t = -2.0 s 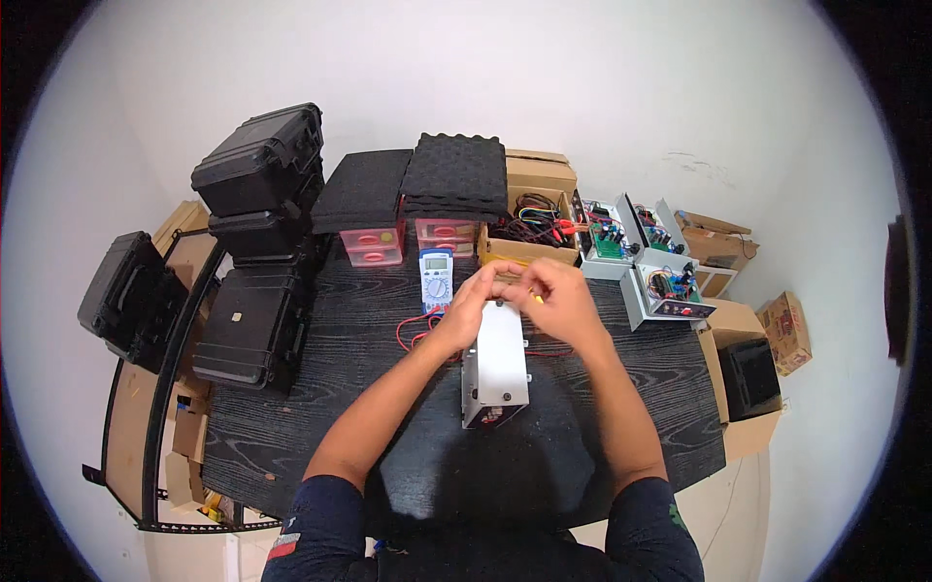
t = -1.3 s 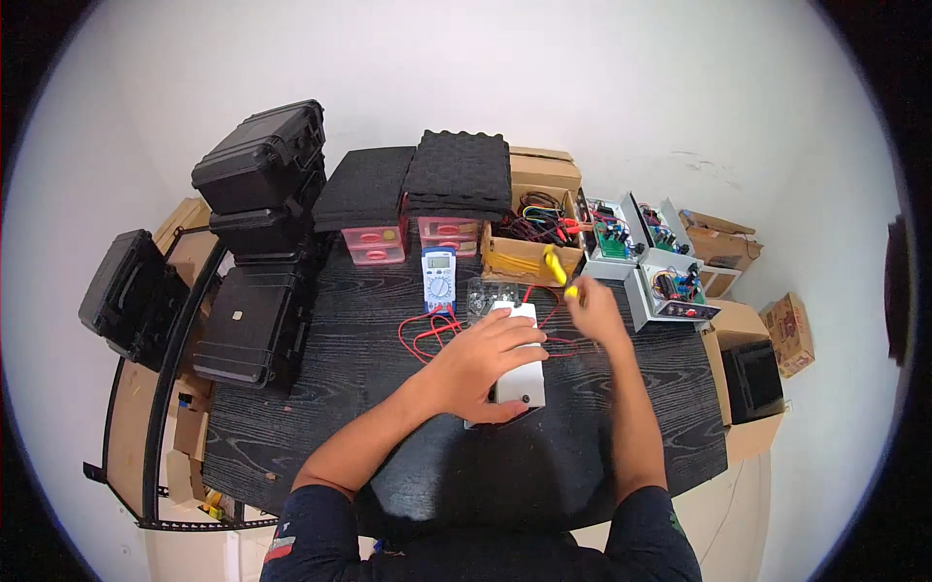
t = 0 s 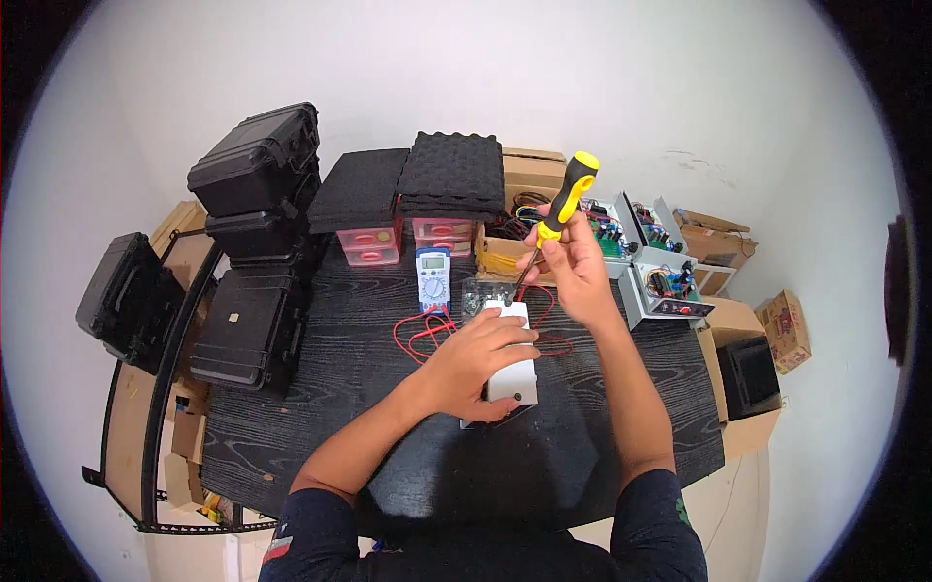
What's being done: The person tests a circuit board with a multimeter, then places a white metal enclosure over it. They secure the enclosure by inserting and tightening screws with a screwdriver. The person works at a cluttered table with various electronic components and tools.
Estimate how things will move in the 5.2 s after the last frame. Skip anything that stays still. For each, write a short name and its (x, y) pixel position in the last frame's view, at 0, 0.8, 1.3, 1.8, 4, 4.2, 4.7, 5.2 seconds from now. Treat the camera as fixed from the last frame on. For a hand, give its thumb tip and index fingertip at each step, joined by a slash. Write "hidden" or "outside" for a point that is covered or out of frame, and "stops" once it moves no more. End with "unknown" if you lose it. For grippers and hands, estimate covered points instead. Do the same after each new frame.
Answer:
yellow and black screwdriver: (553, 224) (554, 229) (544, 220) (545, 222) (609, 302) (601, 331) (595, 338) (591, 338)
right hand: (543, 238)/(539, 210) (539, 232)/(537, 207) (542, 220)/(534, 200) (546, 224)/(545, 205) (618, 303)/(599, 273) (608, 343)/(589, 303) (593, 355)/(583, 310) (581, 357)/(585, 316)

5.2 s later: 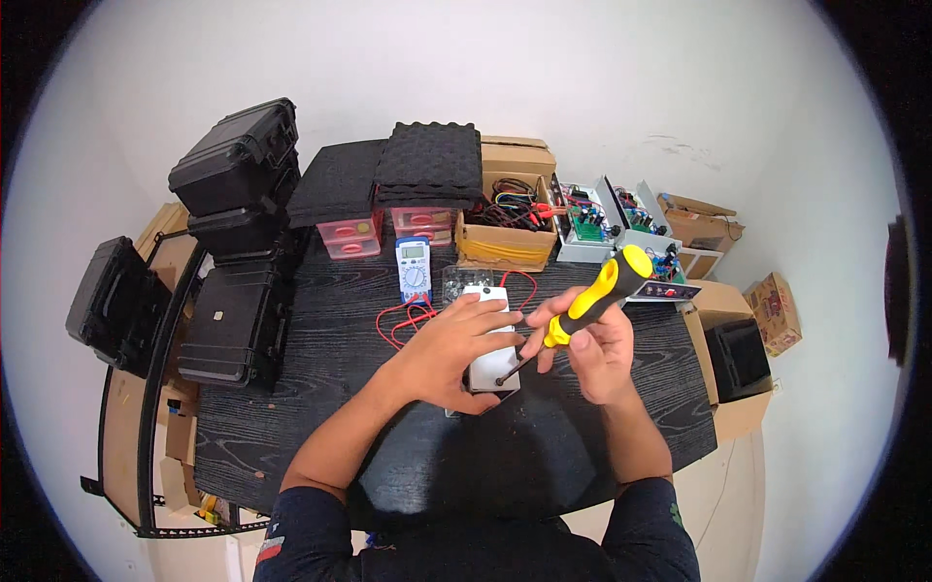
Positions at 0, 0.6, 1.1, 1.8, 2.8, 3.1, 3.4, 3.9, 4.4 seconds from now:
yellow and black screwdriver: (569, 322) (580, 334) (578, 334) (570, 331) (574, 331) (568, 325) (578, 333) (576, 339) (573, 332)
right hand: (559, 341)/(562, 299) (554, 361)/(568, 305) (556, 353)/(562, 297) (554, 354)/(560, 314) (546, 362)/(563, 309) (558, 350)/(555, 308) (554, 362)/(563, 311) (569, 353)/(566, 316) (546, 358)/(567, 311)

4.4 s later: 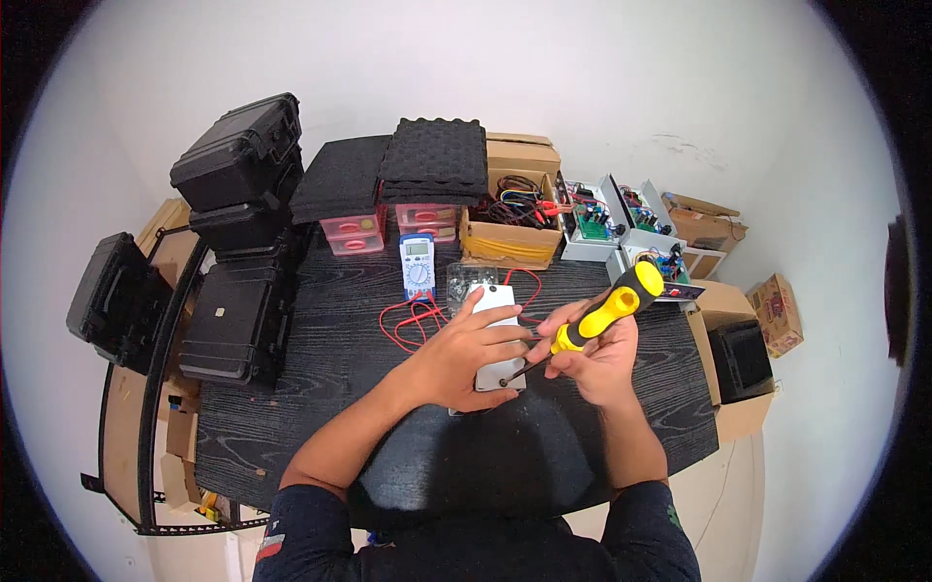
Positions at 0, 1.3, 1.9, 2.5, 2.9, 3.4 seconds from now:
white metal enclosure: (492, 349) (485, 349) (435, 354) (440, 389) (448, 398) (545, 418)
yellow and black screwdriver: (581, 332) (527, 317) stops
left hand: (505, 394)/(529, 356) (498, 384)/(522, 351) (427, 377)/(440, 318) (381, 417)/(388, 355) (407, 436)/(400, 367) (502, 469)/(503, 398)
right hand: (553, 358)/(574, 311) (530, 323)/(542, 320) (478, 387)/(475, 360) (494, 409)/(495, 389) (499, 421)/(504, 399) (526, 462)/(536, 424)

